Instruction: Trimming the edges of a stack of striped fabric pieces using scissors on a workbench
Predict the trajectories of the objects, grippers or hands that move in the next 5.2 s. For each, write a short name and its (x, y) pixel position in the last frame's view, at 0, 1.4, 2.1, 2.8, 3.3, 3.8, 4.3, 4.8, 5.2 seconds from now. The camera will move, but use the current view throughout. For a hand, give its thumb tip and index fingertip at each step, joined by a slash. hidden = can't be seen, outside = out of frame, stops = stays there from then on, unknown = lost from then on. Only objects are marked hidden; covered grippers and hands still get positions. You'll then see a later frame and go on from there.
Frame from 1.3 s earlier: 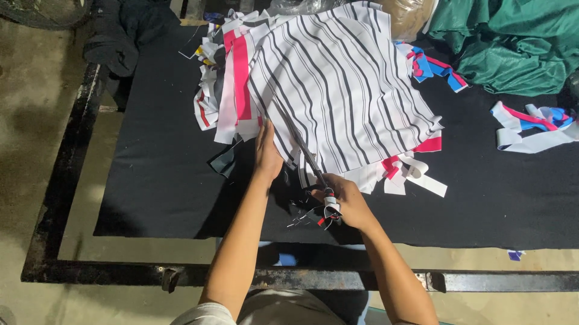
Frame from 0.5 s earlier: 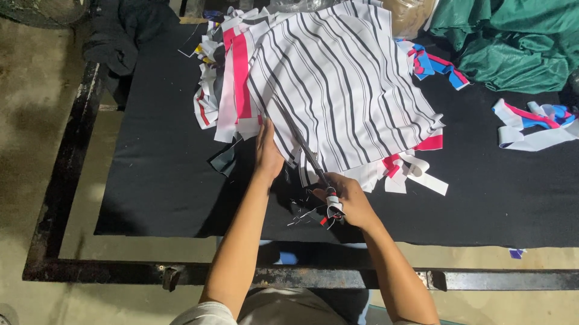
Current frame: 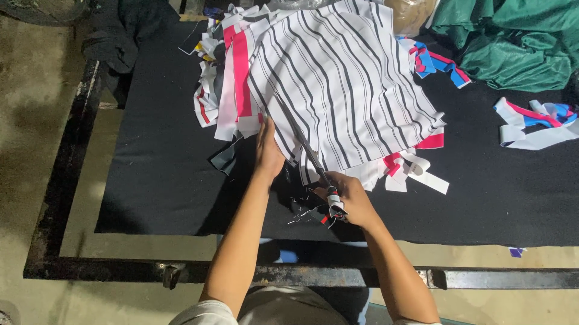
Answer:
large scissors with cloth-wrapped handles: (318, 169) (318, 173) (403, 161) (445, 164) (460, 176) stops
stack of white fabric with black stripes: (341, 88) (339, 90) (338, 92) (332, 90) (332, 90) (338, 99) outside (347, 91) (341, 103)
left hand: (268, 121)/(272, 111) (268, 127)/(272, 120) (279, 114)/(275, 112) (300, 138)/(261, 105) (295, 138)/(260, 101) (290, 136)/(267, 102) outside (306, 119)/(281, 98) (283, 126)/(264, 111)
right hand: (320, 193)/(317, 181) (320, 194)/(318, 183) (409, 164)/(418, 157) (432, 184)/(442, 189) (411, 140)/(409, 133) (449, 144)/(439, 150) outside (454, 124)/(452, 128) (408, 142)/(423, 135)

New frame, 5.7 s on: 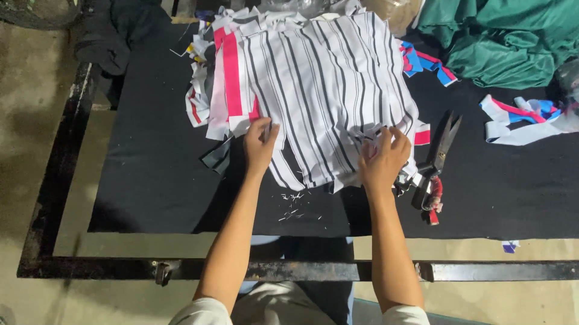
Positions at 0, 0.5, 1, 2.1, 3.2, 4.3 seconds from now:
large scissors with cloth-wrapped handles: (437, 168) (437, 168) (437, 168) (437, 168) (436, 167) (449, 144)
left hand: (279, 125)/(271, 119) (275, 124)/(259, 118) (269, 125)/(266, 127) (271, 129)/(271, 132) (272, 122)/(270, 122) (267, 123)/(265, 133)
right hand: (368, 143)/(381, 130) (364, 149)/(367, 139) (378, 147)/(388, 125) (405, 152)/(412, 147) (429, 175)/(440, 180) (445, 164)/(463, 144)

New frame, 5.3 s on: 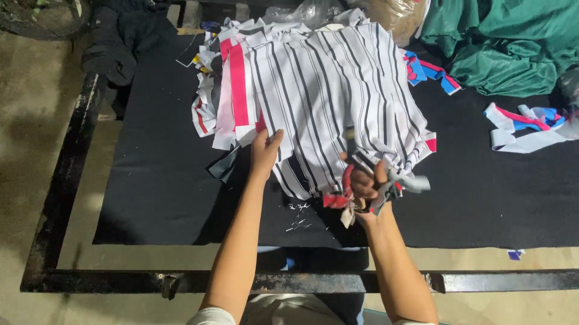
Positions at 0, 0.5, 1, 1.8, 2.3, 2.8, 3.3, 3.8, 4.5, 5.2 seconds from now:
large scissors with cloth-wrapped handles: (353, 170) (313, 179) (319, 171) (310, 189) (305, 175) (302, 175) (304, 175) (303, 175) stops
left hand: (280, 132)/(278, 137) (280, 129)/(282, 129) (281, 128)/(281, 140) (275, 130)/(276, 129) (282, 125)/(269, 128) (280, 128)/(280, 129) (281, 132)/(285, 134) stops
right hand: (381, 161)/(343, 152) (347, 194)/(320, 195) (339, 178)/(313, 182) (307, 205)/(306, 221) (297, 194)/(297, 194) (301, 205)/(295, 197) (300, 196)/(296, 192) (295, 195)/(297, 193) stops

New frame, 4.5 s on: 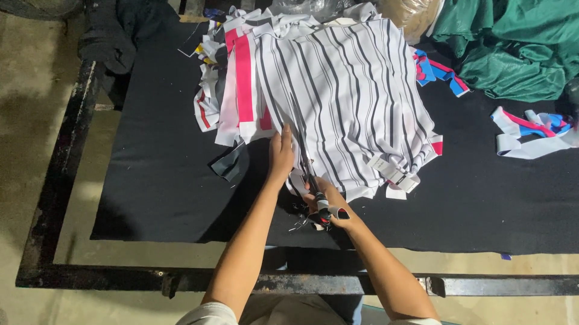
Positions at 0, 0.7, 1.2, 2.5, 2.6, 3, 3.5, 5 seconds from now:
right hand: (301, 198)/(301, 195) (301, 200)/(302, 196) (299, 201)/(302, 197) (298, 205)/(301, 201) (299, 204)/(302, 201) (296, 211)/(299, 198) (303, 206)/(302, 192) (299, 202)/(304, 208)

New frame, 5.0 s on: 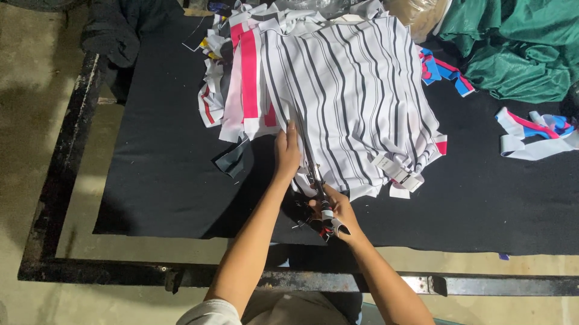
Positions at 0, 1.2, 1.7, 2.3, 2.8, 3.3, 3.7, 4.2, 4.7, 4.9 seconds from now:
large scissors with cloth-wrapped handles: (317, 179) (317, 177) (317, 166) (312, 161) stops
left hand: (291, 128)/(294, 126) (290, 126)/(296, 129) (292, 127)/(299, 138) (293, 126)/(299, 139) (293, 125)/(303, 135) (291, 125)/(300, 132) stops
right hand: (303, 202)/(308, 207) (312, 199)/(307, 195) (313, 184)/(308, 179) (308, 176)/(305, 168) stops

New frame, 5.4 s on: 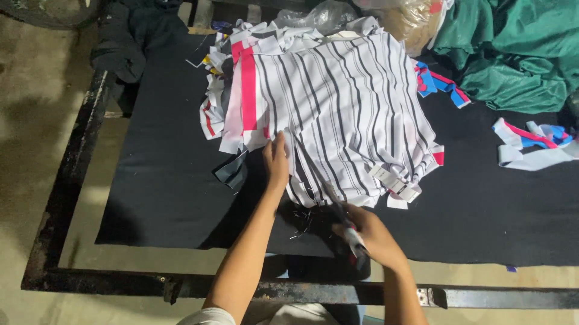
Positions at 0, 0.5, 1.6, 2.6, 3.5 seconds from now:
large scissors with cloth-wrapped handles: (339, 212) (444, 204) (436, 209) stops
left hand: (280, 134)/(283, 152) (280, 134)/(281, 147) (287, 140)/(281, 133) (299, 145)/(283, 137) (288, 142)/(275, 130)
right hand: (335, 227)/(330, 209) (430, 228)/(439, 236) (423, 234)/(438, 219) (401, 163)/(404, 157) (382, 176)/(392, 159)

